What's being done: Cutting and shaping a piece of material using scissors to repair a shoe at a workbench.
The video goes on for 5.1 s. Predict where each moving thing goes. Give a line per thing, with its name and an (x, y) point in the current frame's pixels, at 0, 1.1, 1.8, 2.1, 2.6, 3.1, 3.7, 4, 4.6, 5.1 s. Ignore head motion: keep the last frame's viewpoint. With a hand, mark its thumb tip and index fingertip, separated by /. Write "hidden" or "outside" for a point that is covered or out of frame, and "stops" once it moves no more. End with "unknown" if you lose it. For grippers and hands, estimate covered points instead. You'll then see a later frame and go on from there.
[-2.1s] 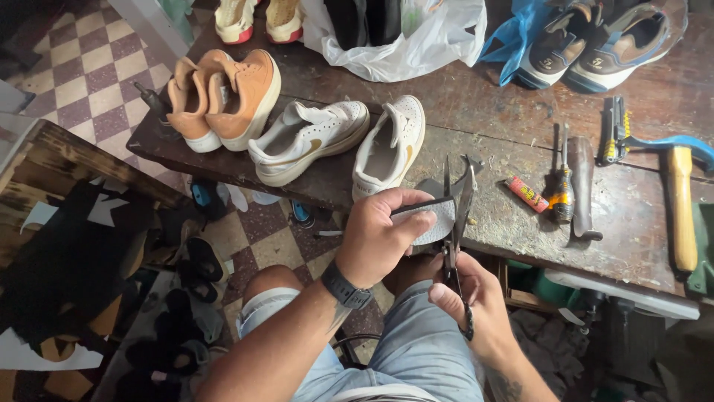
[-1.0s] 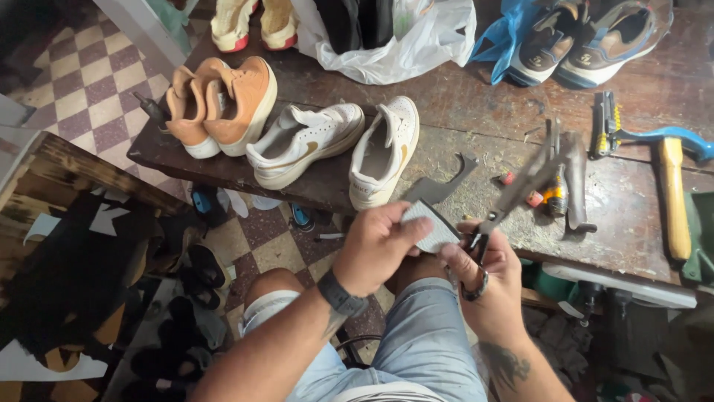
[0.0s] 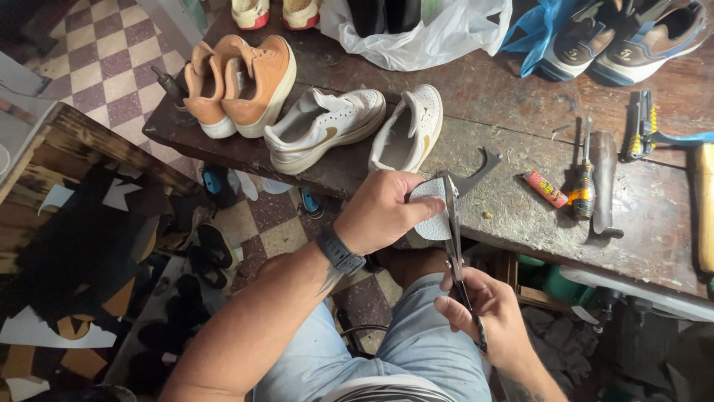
large metal scissors with black handles: (455, 255) (559, 286) (622, 291) (612, 309) (604, 313) (616, 282) (580, 250) (598, 256) (596, 264) (629, 259)
white textured heel template: (431, 209) (504, 278) (559, 289) (548, 308) (543, 315) (547, 287) (516, 259) (530, 262) (507, 261) (530, 248)
dark half-round heel patch: (437, 179) (496, 267) (520, 210) (527, 153) stops
dark grey piece of sheet material: (464, 184) (464, 184) (464, 184) (451, 154) (466, 183) (492, 232) (470, 258) (477, 255) (471, 250) (485, 230)
left hand: (442, 203)/(414, 216) (497, 279)/(513, 258) (519, 207)/(525, 182) (505, 153)/(498, 130) (475, 252)/(492, 253) (472, 225)/(484, 205) (480, 262)/(496, 247) (489, 259)/(503, 243) (477, 251)/(490, 232) (479, 232)/(455, 255)
right hand: (437, 300)/(441, 295) (507, 295)/(529, 286) (556, 291)/(572, 286) (542, 313)/(560, 310) (536, 319)/(551, 317) (540, 297)/(562, 310) (507, 262)/(524, 272) (521, 267)/(560, 257) (524, 269)/(555, 266) (547, 262)/(577, 268)

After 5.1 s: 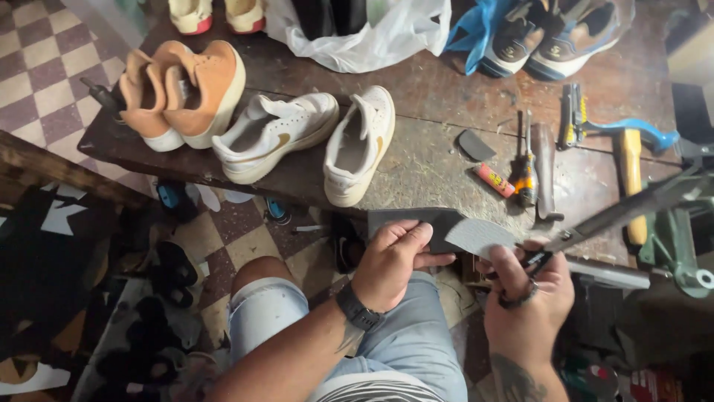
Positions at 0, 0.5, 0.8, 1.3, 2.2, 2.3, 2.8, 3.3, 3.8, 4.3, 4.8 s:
large metal scissors with black handles: (564, 239) (539, 234) (538, 226) (547, 230) (552, 240) (552, 240) (549, 230) (542, 229) (515, 234) (489, 231) (502, 209)
white textured heel template: (480, 237) (462, 236) (461, 240) (453, 238) (465, 237) (464, 236) (461, 233) (467, 228) (451, 230) (433, 233) (432, 239)
dark grey piece of sheet material: (424, 226) (418, 226) (419, 225) (409, 220) (421, 232) (419, 231) (416, 229) (414, 224) (411, 229) (397, 231) (388, 221)
left hand: (431, 225)/(410, 250) (435, 232)/(428, 257) (438, 232)/(439, 258) (430, 230)/(445, 240) (436, 231)/(421, 259) (437, 231)/(424, 258) (442, 239)/(453, 214) (422, 218)/(441, 206) (414, 230)/(430, 240) (417, 239)/(428, 215) (408, 232)/(417, 208)
right hand: (495, 248)/(522, 252) (474, 245)/(503, 245) (472, 248)/(502, 244) (478, 248)/(508, 241) (490, 245)/(514, 245) (491, 246)/(515, 245) (485, 241)/(509, 241) (488, 241)/(515, 243) (451, 247)/(482, 235) (438, 254)/(466, 237) (451, 239)/(480, 217)

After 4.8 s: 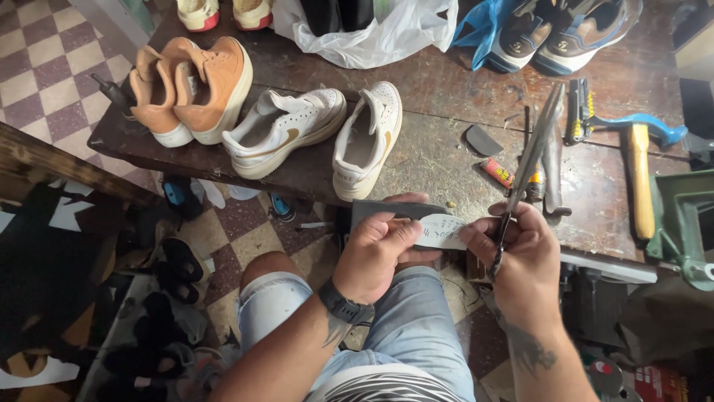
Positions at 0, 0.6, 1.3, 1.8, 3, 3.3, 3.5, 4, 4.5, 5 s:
large metal scissors with black handles: (513, 201) (508, 193) (516, 202) (520, 205) (442, 240) (443, 243) (445, 255) (448, 252) (451, 260) (447, 259)
white textured heel template: (443, 231) (438, 231) (434, 227) (437, 220) (415, 200) (416, 201) (416, 206) (419, 218) (424, 231) (418, 237)
dark grey piece of sheet material: (399, 213) (395, 210) (401, 201) (411, 192) (384, 173) (388, 170) (397, 165) (408, 176) (429, 188) (430, 201)
left hand: (419, 224)/(427, 201) (423, 230)/(425, 199) (433, 234)/(437, 223) (445, 227)/(440, 226) (420, 204)/(413, 191) (420, 201)/(415, 193) (419, 210)/(414, 198) (424, 222)/(418, 209) (428, 236)/(427, 218) (420, 243)/(425, 226)
right hand: (462, 231)/(491, 209) (458, 231)/(482, 208) (456, 237)/(480, 229) (458, 236)/(484, 223) (419, 288)/(421, 279) (414, 287)/(424, 282) (423, 301)/(425, 287) (424, 295)/(431, 285) (434, 300)/(429, 276) (434, 303)/(442, 300)

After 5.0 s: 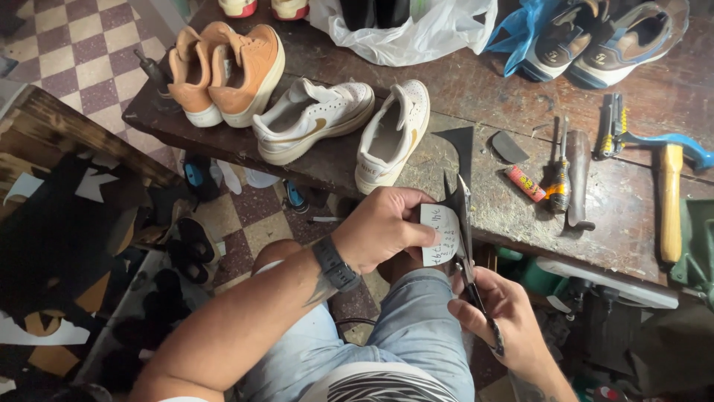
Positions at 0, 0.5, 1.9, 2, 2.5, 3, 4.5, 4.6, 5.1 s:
large metal scissors with black handles: (465, 259) (460, 270) (505, 211) (517, 216) (442, 265) (444, 260) (504, 227) stops
white textured heel template: (440, 233) (421, 241) (434, 230) (435, 221) (408, 210) (412, 221) (458, 234) (454, 237) (454, 228)
dark grey piece of sheet material: (455, 199) (442, 218) (438, 217) (437, 208) (416, 190) (416, 195) (449, 239) (446, 241) (439, 239)
curved dark grey offcut: hidden (464, 172) (438, 194) stops
left hand: (441, 239)/(447, 223) (424, 245)/(433, 238) (425, 232)/(436, 196) (432, 220)/(428, 229) (408, 207)/(401, 215) (414, 216)/(394, 229) (459, 270)/(457, 230) (462, 273)/(460, 233) (442, 238)/(428, 218)
right hand: (449, 301)/(456, 299) (451, 314)/(457, 308) (453, 235)/(470, 226) (454, 232)/(482, 225) (430, 316)/(426, 286) (432, 312)/(435, 295) (456, 253)/(472, 242) (454, 252)/(470, 241) (460, 252)/(477, 242)

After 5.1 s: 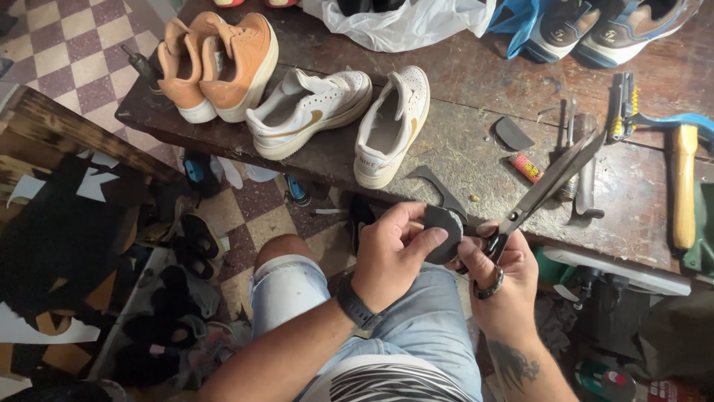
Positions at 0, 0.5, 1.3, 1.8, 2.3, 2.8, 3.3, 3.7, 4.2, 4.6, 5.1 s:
large metal scissors with black handles: (512, 219) (511, 212) (539, 148) (484, 200) (495, 204) (491, 201) (444, 255) (436, 261) (442, 246) (448, 251) (452, 255)
white textured heel template: (457, 222) (443, 211) (487, 163) (490, 167) stops
dark grey piece of sheet material: (442, 233) (436, 232) (416, 216) (435, 228) (429, 225) (435, 232) (416, 202) (425, 201) (435, 206) (435, 209) (436, 217)
left hand: (445, 232)/(431, 211) (439, 233)/(417, 215) (423, 235)/(404, 234) (438, 247)/(435, 203) (437, 241)/(437, 214) (436, 239)/(436, 219) (417, 203)/(419, 183) (423, 205)/(422, 191) (432, 212)/(435, 203) (436, 214)/(439, 206) (437, 211)/(440, 211)
right hand: (464, 246)/(482, 235) (469, 237)/(477, 231) (509, 165)/(512, 174) (445, 238)/(462, 220) (447, 239)/(468, 220) (445, 233)/(469, 220) (421, 283)/(417, 264) (415, 308)/(419, 270) (423, 294)/(420, 267) (425, 285)/(434, 277) (435, 291)/(443, 286)

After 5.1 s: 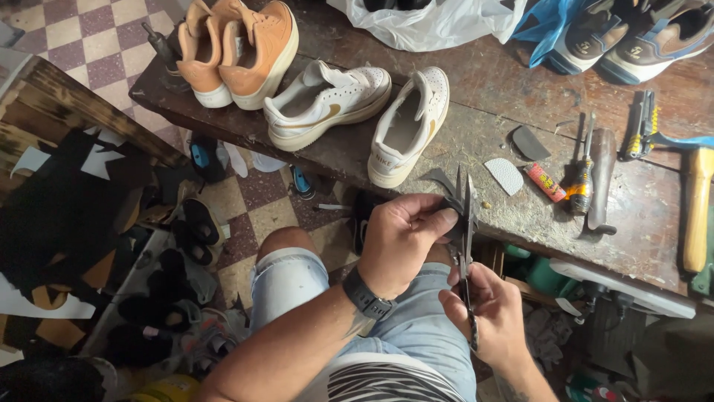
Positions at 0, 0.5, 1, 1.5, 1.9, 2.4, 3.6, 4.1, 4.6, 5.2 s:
large metal scissors with black handles: (463, 259) (468, 254) (470, 259) (475, 261) (473, 260) (480, 267) (475, 259) (540, 239) (542, 223) (535, 228)
dark grey piece of sheet material: (453, 220) (452, 231) (445, 230) (439, 233) (444, 234) (448, 236) (437, 223) (464, 246) (469, 236) (457, 233)
left hand: (454, 214)/(457, 214) (459, 232)/(459, 233) (460, 233)/(464, 234) (455, 249)/(456, 233) (460, 257)/(463, 244) (457, 252)/(471, 247) (463, 231)/(469, 215) (463, 246)/(468, 219) (458, 229)/(468, 219) (459, 227)/(463, 220)
right hand: (444, 294)/(452, 289) (450, 294)/(463, 269) (465, 294)/(475, 274) (476, 300)/(490, 258) (473, 295)/(487, 269) (476, 294)/(489, 285) (458, 287)/(480, 274) (488, 261)/(507, 238) (483, 245)/(503, 234) (494, 260)/(507, 236)

